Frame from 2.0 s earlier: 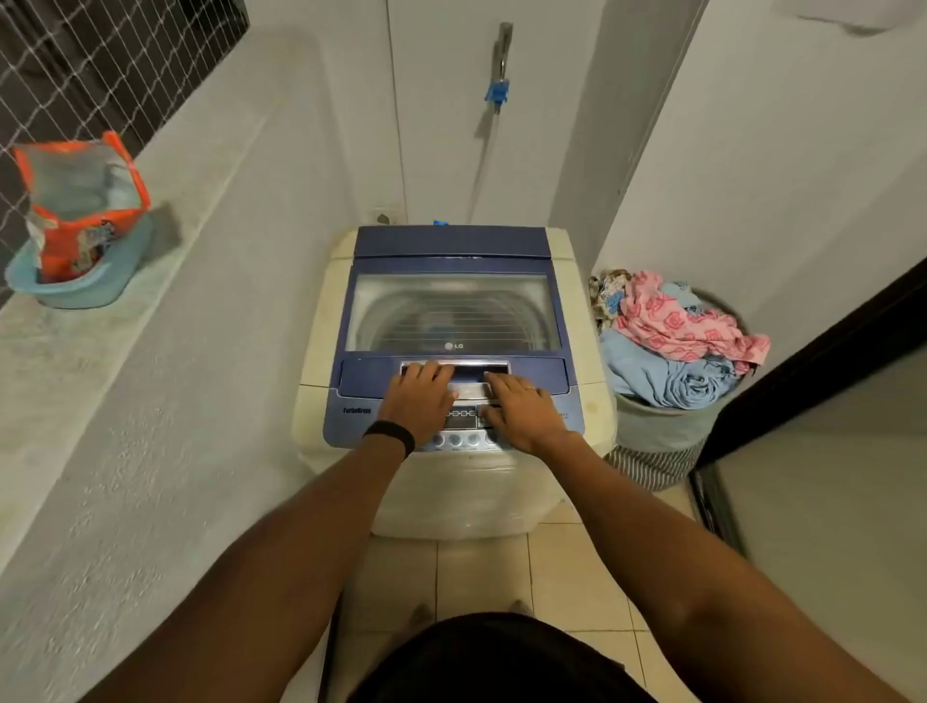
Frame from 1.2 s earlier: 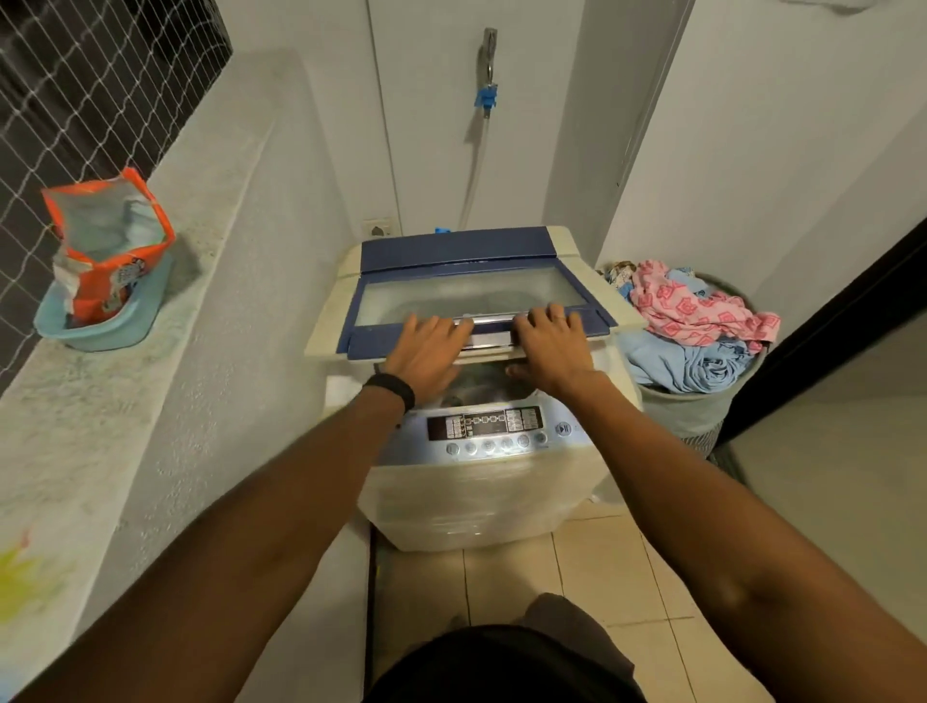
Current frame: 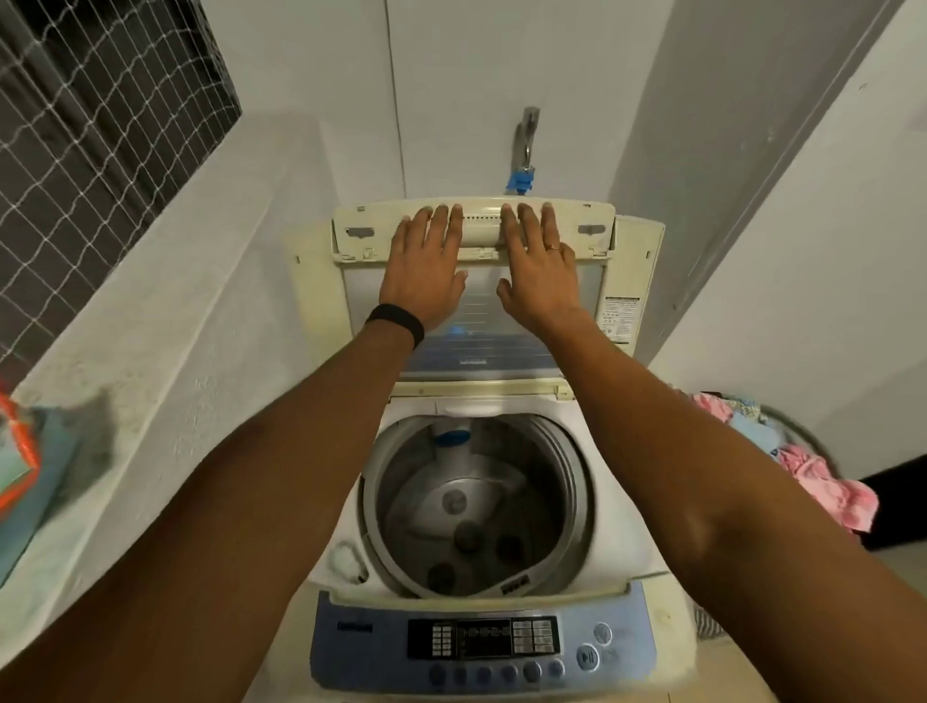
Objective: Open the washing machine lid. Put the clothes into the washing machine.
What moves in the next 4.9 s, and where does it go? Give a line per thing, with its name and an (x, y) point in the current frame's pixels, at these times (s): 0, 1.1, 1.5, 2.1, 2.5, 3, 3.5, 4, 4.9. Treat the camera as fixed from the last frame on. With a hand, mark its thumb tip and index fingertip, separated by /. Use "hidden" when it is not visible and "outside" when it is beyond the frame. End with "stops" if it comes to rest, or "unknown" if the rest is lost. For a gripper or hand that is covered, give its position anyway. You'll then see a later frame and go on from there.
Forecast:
washing machine lid with clear window: (475, 290) (456, 299) stops
pink patterned garment: (818, 486) (818, 486) (818, 486) (803, 452) (774, 486) (789, 483) (801, 473) (840, 464) (922, 429)
left hand: (463, 273)/(450, 211) (656, 409)/(656, 391) (737, 441)/(738, 420) (723, 409)/(736, 400) (711, 471)/(725, 462) (708, 440)/(709, 440) (745, 401)/(761, 389) (823, 365)/(805, 352) (887, 232)/(843, 276)
right hand: (504, 285)/(515, 212) (718, 441)/(718, 412) (782, 494)/(776, 476) (832, 426)/(820, 429) (801, 462)/(799, 450) (872, 431)/(833, 444) (797, 440)/(790, 416) (805, 366)/(820, 374) (861, 329)/(857, 320)

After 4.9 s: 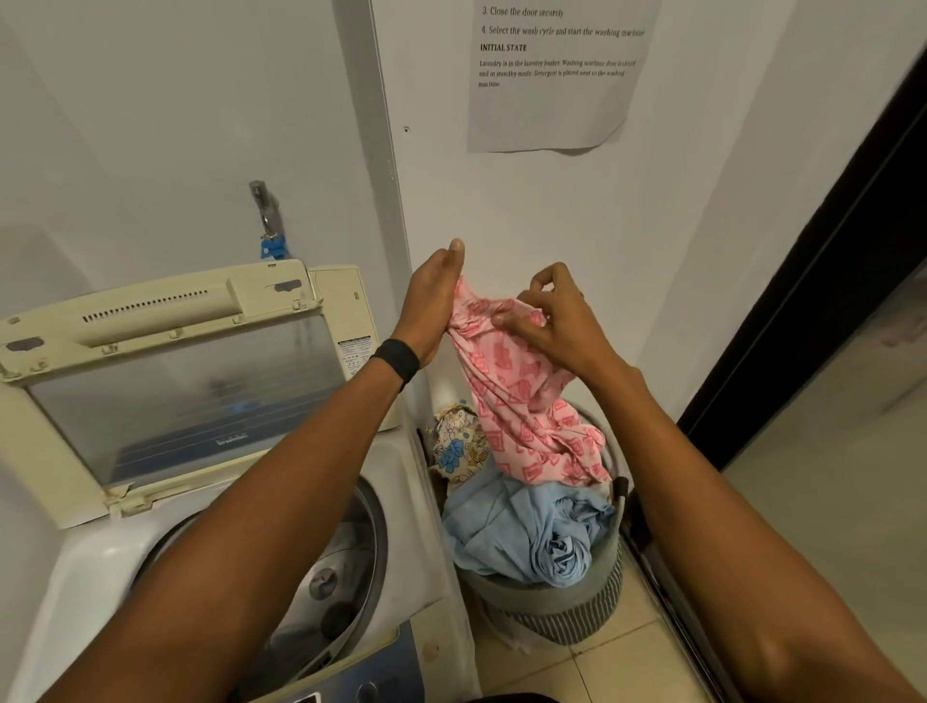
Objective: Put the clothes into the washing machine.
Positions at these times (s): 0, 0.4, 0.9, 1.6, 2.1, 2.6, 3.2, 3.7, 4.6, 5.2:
pink patterned garment: (524, 399) (523, 401) (518, 388) (519, 400) (520, 396) (497, 367) (498, 333) (507, 294) (491, 319) (298, 432)
left hand: (461, 238)/(457, 281) (505, 304)/(491, 318) (494, 309)/(477, 292) (470, 276)/(457, 294) (503, 270)/(489, 274) (462, 276)/(437, 288) (477, 269)/(472, 277) (457, 275)/(443, 269) (451, 288)/(447, 291) (240, 428)/(238, 427)
right hand: (497, 320)/(506, 312) (495, 307)/(513, 308) (534, 298)/(538, 292) (504, 334)/(506, 326) (504, 274)/(500, 268) (500, 391)/(504, 361) (491, 333)/(491, 301) (522, 262)/(532, 256) (535, 329)/(538, 305) (279, 429)/(299, 412)

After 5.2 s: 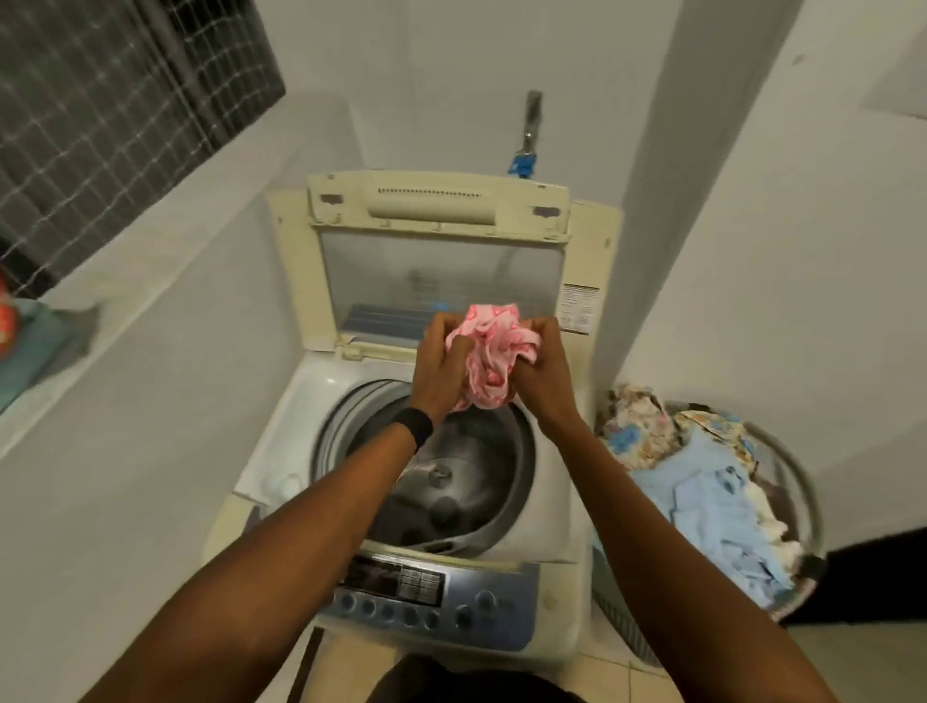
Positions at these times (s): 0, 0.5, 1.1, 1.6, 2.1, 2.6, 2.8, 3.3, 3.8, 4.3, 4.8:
pink patterned garment: (491, 352) (421, 418) (429, 498) stops
light blue printed T-shirt: (713, 510) (713, 510) (713, 510) (713, 510) (683, 535) (730, 510) (742, 463) (755, 403) (693, 495) (661, 506) (722, 458)
left hand: (472, 335)/(469, 333) (372, 381)/(368, 362) (455, 391)/(465, 393) (615, 438)/(623, 443) (700, 500)/(709, 504) (773, 446)/(775, 456) (773, 363)/(765, 383) (736, 310)/(759, 274) (758, 452)/(769, 424) (669, 474)/(681, 433) (761, 331)/(750, 350)
right hand: (501, 349)/(522, 341) (405, 404)/(404, 374) (479, 437)/(472, 413) (660, 485)/(660, 464) (726, 603)/(736, 575) (851, 432)/(864, 431) (900, 399)/(904, 388) (926, 400)/outside (733, 448)/(726, 477) (712, 459)/(716, 460) (841, 373)/(823, 412)

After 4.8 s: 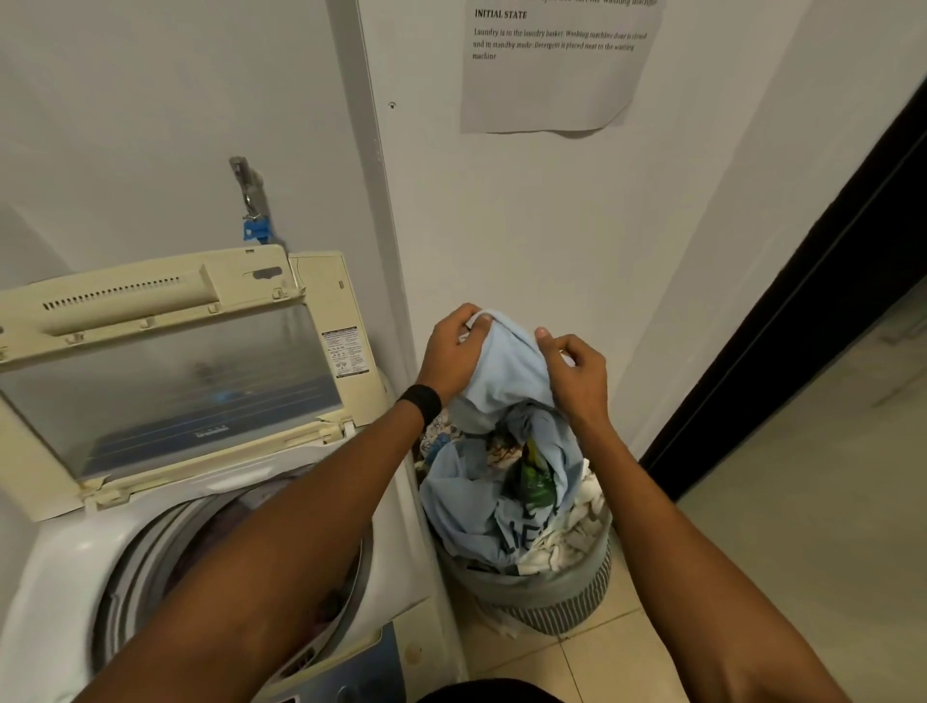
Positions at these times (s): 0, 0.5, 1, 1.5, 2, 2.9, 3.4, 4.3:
light blue printed T-shirt: (500, 435) (496, 405) (489, 438) (492, 440) (490, 443) (482, 425) (488, 438) (471, 429)
left hand: (481, 319)/(481, 337) (463, 256)/(453, 287) (485, 308)/(421, 318) (460, 334)/(467, 329) (465, 282)/(463, 305) (424, 265)/(425, 296) (437, 267)/(438, 294) (408, 265)/(404, 288)
right hand: (543, 331)/(548, 365) (531, 298)/(555, 325) (516, 333)/(535, 354) (486, 358)/(521, 364) (475, 299)/(475, 304) (502, 317)/(508, 322) (452, 362)/(464, 325) (504, 407)/(500, 386)

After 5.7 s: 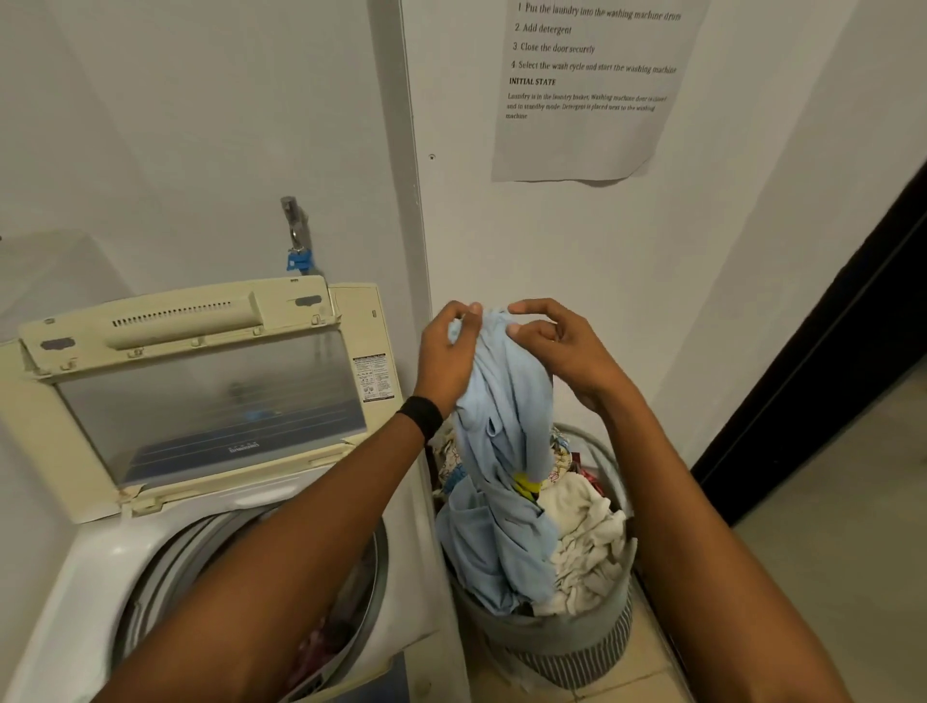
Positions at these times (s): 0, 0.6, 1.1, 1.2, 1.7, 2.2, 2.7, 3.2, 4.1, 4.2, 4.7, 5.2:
light blue printed T-shirt: (501, 449) (506, 453) (492, 436) (490, 426) (503, 410) (511, 362) (492, 373) (440, 357) (340, 568) (338, 611) stops
left hand: (477, 309)/(480, 332) (525, 333)/(512, 307) (467, 285)/(457, 295) (443, 298)/(437, 300) (502, 330)/(493, 309) (423, 300)/(421, 314) (473, 301)/(469, 332) (406, 341)/(405, 367) (263, 553)/(271, 534) (263, 547)/(277, 520) (339, 488)/(348, 474) (458, 487)/(459, 478)
right hand: (510, 328)/(510, 314) (511, 318)/(511, 312) (482, 479)/(490, 463) (503, 452)/(502, 431) (505, 349)/(496, 321) (543, 376)/(557, 351) (505, 359)/(500, 302) (453, 361)/(462, 328) (293, 538)/(282, 507) (283, 537)/(276, 509) (350, 507)/(355, 486) (474, 507)/(478, 487)

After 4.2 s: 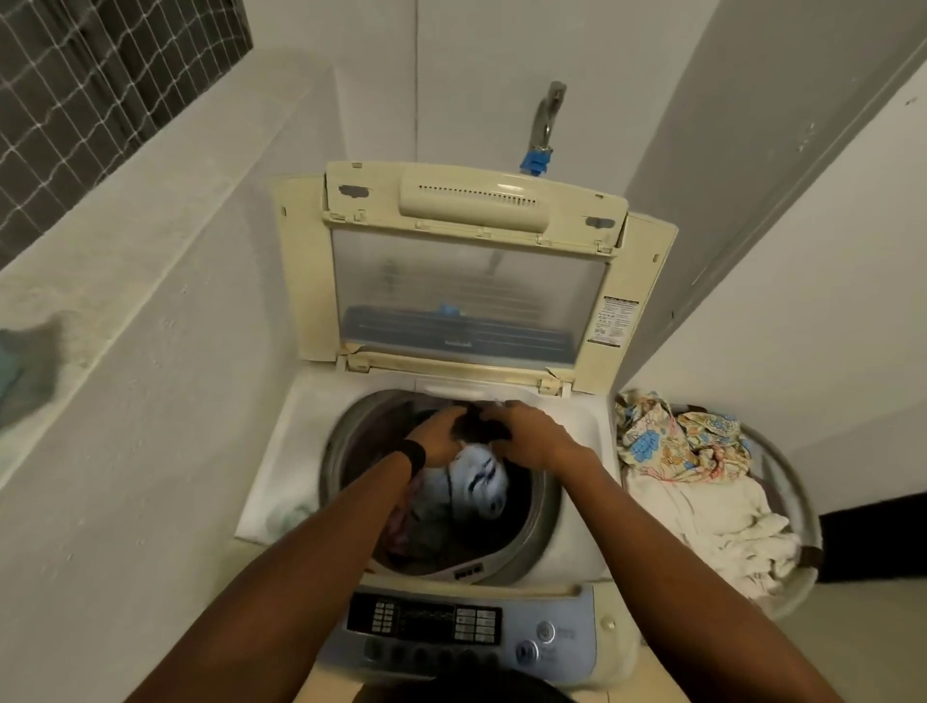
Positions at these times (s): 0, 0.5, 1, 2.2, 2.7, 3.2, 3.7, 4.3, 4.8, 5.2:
cream floral cloth: (675, 439) (675, 439) (675, 439) (764, 436) (764, 395) (791, 429) (835, 433) (868, 410) (840, 416) (832, 411)
left hand: (462, 442)/(469, 420) (552, 418)/(560, 407) (652, 455)/(651, 446) (745, 382)/(746, 369) (752, 333)/(764, 335) (791, 358)/(784, 362) (824, 395)/(800, 398) (926, 359)/(853, 359) (834, 331)/(835, 327) (828, 339)/(789, 350)
right hand: (491, 443)/(481, 413) (565, 442)/(564, 421) (681, 486)/(681, 466) (796, 446)/(833, 404) (766, 404)/(783, 384) (844, 378)/(876, 358) outside/(902, 357) outside outside outside/(891, 354)

